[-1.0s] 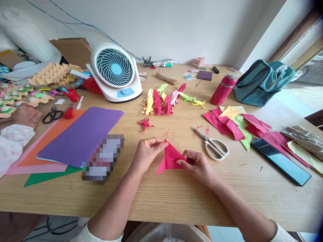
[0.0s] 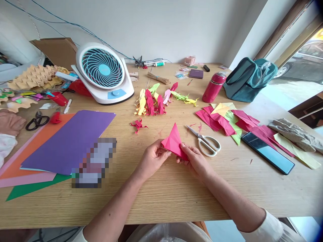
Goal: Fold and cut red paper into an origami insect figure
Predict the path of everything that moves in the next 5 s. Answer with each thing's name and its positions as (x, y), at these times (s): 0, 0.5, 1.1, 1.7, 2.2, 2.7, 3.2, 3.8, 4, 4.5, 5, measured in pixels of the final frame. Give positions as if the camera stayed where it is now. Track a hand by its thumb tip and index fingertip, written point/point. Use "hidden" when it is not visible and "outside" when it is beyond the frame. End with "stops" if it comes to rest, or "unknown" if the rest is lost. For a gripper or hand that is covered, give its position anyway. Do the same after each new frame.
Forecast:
folded red paper: (174, 143) (172, 143) (167, 146) (177, 155) (175, 146) (185, 169) (187, 176) (197, 200) (188, 198) (181, 184) (180, 182)
left hand: (172, 152)/(173, 145) (164, 148)/(167, 142) (159, 151)/(162, 145) (176, 155)/(176, 145) (168, 150)/(169, 148) (172, 173)/(177, 172) (180, 182)/(187, 176) (192, 189)/(191, 198) (184, 183)/(188, 191) (177, 171)/(179, 170) (184, 200)/(184, 182)
right hand: (180, 143)/(178, 151) (175, 149)/(173, 164) (175, 164)/(167, 159) (183, 152)/(178, 150) (189, 147)/(187, 145) (205, 179)/(196, 170) (199, 189)/(190, 185) (205, 193)/(201, 187) (196, 180)/(193, 186) (189, 189)/(182, 177) (190, 191)/(183, 176)

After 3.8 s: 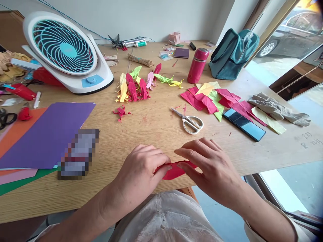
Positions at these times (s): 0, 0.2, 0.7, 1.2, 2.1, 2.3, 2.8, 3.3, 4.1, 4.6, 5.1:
folded red paper: (174, 170) (169, 171) (165, 162) (165, 160) (166, 160) (165, 160) (166, 161) (167, 161) (168, 160) stops
left hand: (170, 162)/(170, 170) (166, 160)/(169, 166) (161, 151)/(164, 150) (168, 174)/(168, 160) (179, 192)/(170, 157) (177, 192)/(168, 156) (161, 172)/(160, 152) (168, 181)/(168, 159) (166, 164)/(168, 158) (170, 169)/(170, 156) (172, 170)/(171, 153)
right hand: (180, 163)/(177, 160) (175, 155)/(174, 161) (173, 164)/(166, 156) (174, 166)/(168, 155) (169, 176)/(169, 154) (172, 172)/(172, 153) (173, 171)/(174, 153) (174, 172)/(174, 153) (182, 149)/(182, 143) (178, 152)/(181, 139) (180, 153)/(187, 133)

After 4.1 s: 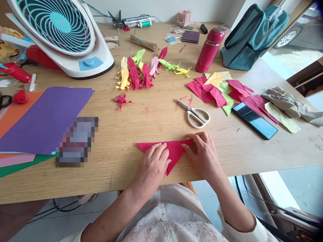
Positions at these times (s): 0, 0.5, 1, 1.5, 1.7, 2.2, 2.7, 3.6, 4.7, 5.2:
left hand: (167, 158)/(169, 151) (171, 163)/(172, 149) (173, 164)/(173, 146) (173, 164)/(172, 146) (166, 159)/(166, 147) (152, 149)/(163, 145) (154, 149)/(161, 147) (156, 149)/(162, 146) (161, 153)/(163, 146) (161, 153)/(163, 146)
right hand: (185, 143)/(185, 137) (180, 146)/(185, 133) (183, 147)/(192, 127) (180, 145)/(181, 145) (181, 146)/(181, 147) (182, 146)/(181, 146) (181, 145)/(179, 144) (177, 162)/(168, 160) (178, 167)/(168, 164) (178, 167)/(169, 163)

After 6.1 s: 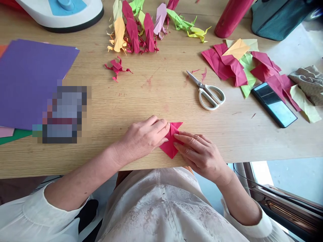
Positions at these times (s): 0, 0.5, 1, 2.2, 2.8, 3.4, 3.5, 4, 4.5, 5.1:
left hand: (165, 135)/(168, 127) (164, 135)/(168, 127) (161, 134)/(168, 127) (164, 135)/(173, 127) (166, 138)/(173, 126) (166, 138)/(172, 126) (166, 139)/(171, 127) (159, 140)/(175, 130) (167, 144)/(175, 134) (172, 143)/(178, 133)
right hand: (184, 151)/(173, 146) (183, 152)/(173, 147) (182, 153)/(173, 147) (183, 153)/(173, 147) (184, 152)/(173, 145) (182, 155)/(173, 149) (181, 155)/(172, 150) (181, 154)/(171, 149) (184, 158)/(173, 154) (185, 161)/(175, 156)

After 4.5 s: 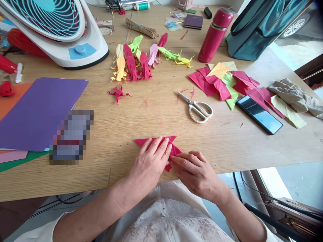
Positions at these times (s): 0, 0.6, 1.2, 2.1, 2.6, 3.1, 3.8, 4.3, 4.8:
left hand: (164, 158)/(171, 147) (167, 156)/(173, 146) (170, 160)/(173, 147) stops
right hand: (179, 171)/(169, 167) (181, 174)/(171, 169) (181, 150)/(171, 146) (182, 149)/(175, 145) (189, 153)/(180, 150) (194, 159)/(184, 155) (184, 153)/(178, 149) (178, 152)/(171, 143) (192, 163)/(184, 158)

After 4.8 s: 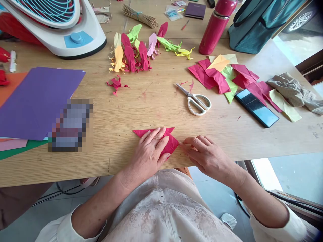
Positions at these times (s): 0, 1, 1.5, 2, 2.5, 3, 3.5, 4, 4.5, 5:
folded red paper: (167, 140) (166, 141) (164, 146) (167, 134) (162, 128) (162, 140) (164, 142) (165, 142) (163, 147) (161, 147)
left hand: (167, 151)/(170, 138) (166, 154)/(169, 141) (160, 161)/(158, 128) (159, 144)/(159, 141) (160, 141)/(158, 132) (157, 131)/(154, 125) (152, 134)/(153, 123) (159, 130)/(166, 134) (163, 138)/(162, 131) (162, 136)/(161, 135)
right hand: (188, 153)/(181, 149) (182, 148)/(175, 145) (172, 144)/(172, 136) (173, 135)/(175, 135) (172, 136)/(172, 133) (173, 136)/(169, 129) (175, 136)/(169, 136) (177, 138)/(168, 136) (174, 144)/(167, 142) (180, 142)/(169, 140)

